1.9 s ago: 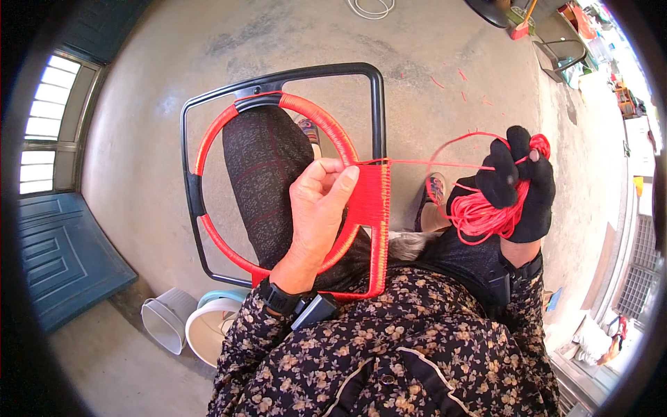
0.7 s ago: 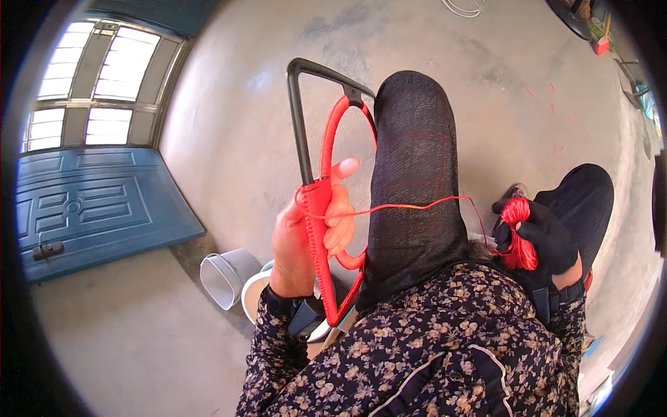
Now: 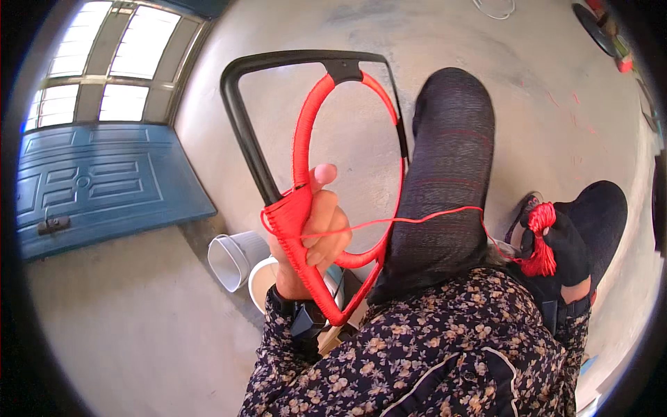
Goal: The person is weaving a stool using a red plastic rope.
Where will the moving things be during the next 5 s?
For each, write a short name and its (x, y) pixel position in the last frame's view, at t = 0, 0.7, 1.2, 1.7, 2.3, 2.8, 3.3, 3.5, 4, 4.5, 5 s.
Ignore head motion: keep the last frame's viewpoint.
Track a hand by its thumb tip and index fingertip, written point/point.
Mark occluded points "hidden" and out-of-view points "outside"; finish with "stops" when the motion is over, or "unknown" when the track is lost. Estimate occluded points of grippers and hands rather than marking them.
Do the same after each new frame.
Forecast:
black stool frame with red woven ring: (328, 179) (415, 153) (431, 147) (432, 147) (435, 144) (434, 147) (435, 145) (444, 141) (432, 144) (433, 143) (427, 147)
bundle of red plastic rope: (540, 240) (542, 228) (497, 245) (498, 236) (533, 226) (509, 238) (488, 154) (481, 140) (603, 146) (544, 200) (518, 181)
left hand: (288, 198)/(333, 166) (421, 151)/(446, 147) (485, 142)/(501, 155) (494, 149)/(498, 151) (496, 146)/(503, 150) (487, 149)/(495, 142) (485, 150)/(485, 141) (468, 138)/(466, 118) (486, 156)/(484, 142) (491, 160)/(487, 148) (493, 167)/(492, 157)
right hand: (547, 229)/(531, 218) (553, 215)/(543, 204) (479, 247)/(472, 227) (482, 208)/(477, 192) (516, 220)/(510, 214) (491, 235)/(482, 212) (540, 134)/(510, 134) (603, 134)/(571, 115) (589, 140)/(601, 97) (533, 190)/(536, 160) (513, 176)/(516, 159)

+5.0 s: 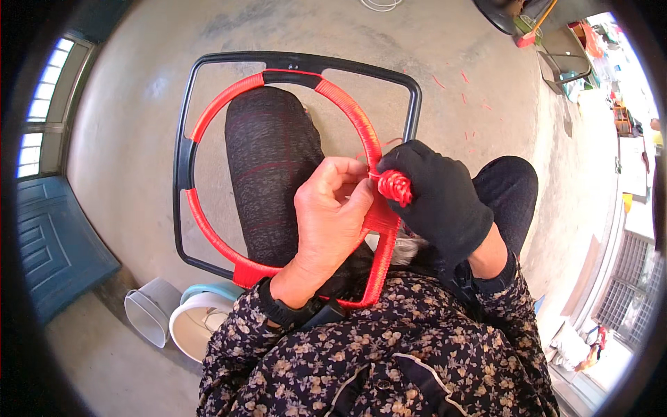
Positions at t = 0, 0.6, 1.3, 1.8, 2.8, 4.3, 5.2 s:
bundle of red plastic rope: (396, 190) (398, 151) (403, 154) (403, 155) (419, 195) (415, 187) (418, 187)
left hand: (366, 179)/(364, 170) (357, 161)/(360, 153) (370, 155)/(372, 153) (373, 160)/(369, 157) (356, 167)/(356, 158) (356, 171)/(353, 167) (348, 160)/(350, 156)
right hand: (390, 186)/(391, 167) (388, 158)/(386, 136) (391, 161)/(393, 136) (391, 167)/(395, 138) (394, 187)/(398, 191) (393, 177)/(394, 172) (393, 178)/(398, 176)

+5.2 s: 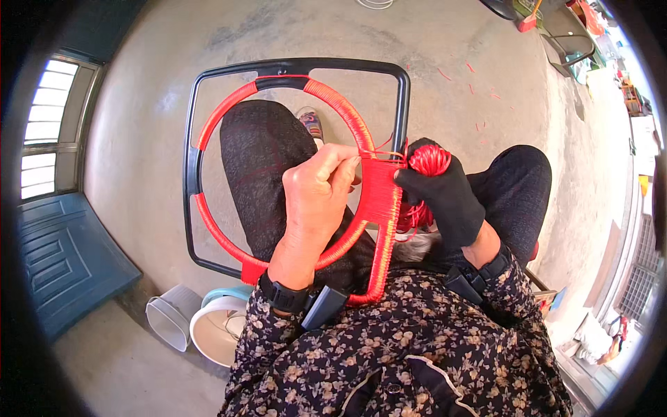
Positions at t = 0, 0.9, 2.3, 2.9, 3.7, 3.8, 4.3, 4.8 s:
black stool frame with red woven ring: (293, 174) (294, 174) (288, 172) (285, 174) (290, 171) (291, 170) (290, 172) (234, 207)
bundle of red plastic rope: (423, 179) (424, 180) (470, 163) (469, 168) (441, 176) (443, 178) (483, 166) (434, 199)
left hand: (350, 158)/(352, 153) (364, 165)/(358, 163) (351, 158)/(351, 160) (352, 159)/(362, 160) (360, 150)/(393, 161) (362, 150)/(395, 162) (368, 166)/(382, 161) (190, 222)/(245, 185)
right hand: (397, 173)/(403, 170) (398, 172)/(401, 172) (488, 162)/(485, 165) (470, 136)/(468, 141) (457, 125)/(450, 136) (453, 129)/(453, 144) (494, 130)/(481, 127) (437, 181)/(419, 167)

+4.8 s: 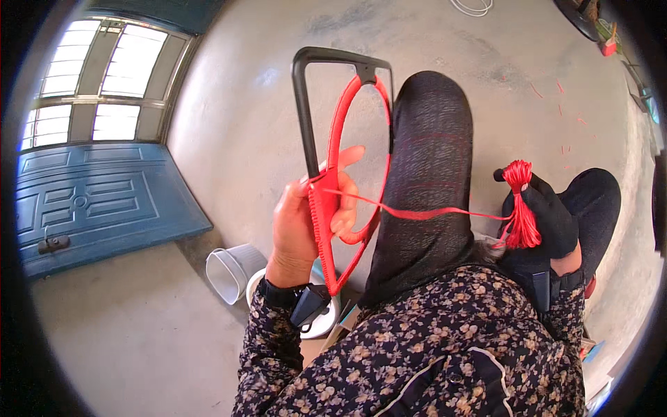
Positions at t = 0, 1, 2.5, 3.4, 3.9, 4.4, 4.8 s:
black stool frame with red woven ring: (346, 169) (403, 160) (399, 159) (394, 160) (395, 158) (394, 160) (391, 162)
bundle of red plastic rope: (520, 206) (522, 96) (612, 265) (517, 166) (606, 193) (530, 217) (469, 147)
left hand: (302, 171)/(357, 153) (466, 141)/(468, 135) (484, 161)/(481, 144) (483, 159)/(479, 148) (478, 149)/(475, 147) (469, 136)/(471, 134) (475, 139)/(460, 129)
right hand: (526, 188)/(511, 174) (543, 123)/(542, 98) (621, 239)/(613, 210) (494, 157)/(495, 161) (614, 162)/(601, 156) (542, 206)/(530, 201) (488, 128)/(469, 136)

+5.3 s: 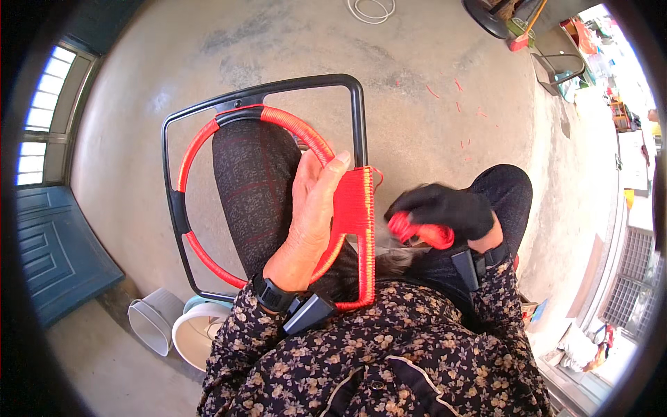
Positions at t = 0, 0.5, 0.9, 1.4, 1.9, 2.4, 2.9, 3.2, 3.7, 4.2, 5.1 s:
bundle of red plastic rope: (420, 229) (349, 136) (365, 124) (544, 185) (402, 172) (425, 173) (454, 143) (364, 102) (339, 114) (549, 193) (560, 199)
left hand: (344, 156)/(339, 152) (358, 163)/(350, 145) (360, 162)/(351, 142) (354, 159)/(360, 164) (361, 167)/(362, 170) (363, 170)/(363, 164) (365, 165)/(367, 166) (363, 166)/(342, 139) (371, 163)/(371, 146) (368, 168)/(364, 161) (352, 165)/(350, 156)
right hand: (408, 217)/(391, 210) (345, 154)/(350, 113) (354, 144)/(360, 113) (535, 172)/(532, 159) (404, 148)/(380, 145) (435, 137)/(423, 142) (467, 112)/(448, 110) (389, 123)/(376, 92) (384, 155)/(377, 150) (565, 158)/(549, 136) (552, 203)/(558, 193)

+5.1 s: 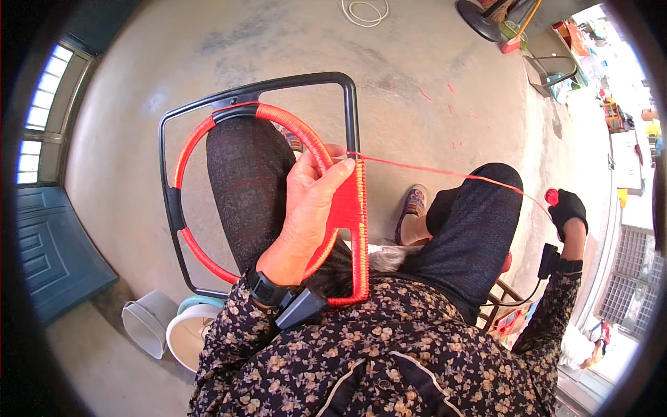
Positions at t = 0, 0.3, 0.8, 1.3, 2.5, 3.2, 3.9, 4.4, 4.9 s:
bundle of red plastic rope: (553, 198) (420, 179) (434, 182) (350, 133) (476, 177) (425, 176) (360, 109) (339, 113) (542, 191)
left hand: (348, 161)/(346, 153) (356, 164)/(356, 159) (355, 156)/(355, 158) (362, 161)/(347, 146) (359, 159)/(363, 150) (364, 164)/(367, 165) (362, 164)/(340, 138) (365, 157)/(364, 142) (359, 159)/(359, 150)
right hand: (546, 201)/(551, 192) (406, 166)/(396, 154) (428, 165)/(414, 164) (365, 149)/(352, 131) (475, 148)/(466, 145) (442, 130)/(428, 143) (383, 116)/(373, 90) (372, 152)/(372, 137) (564, 164)/(547, 158)

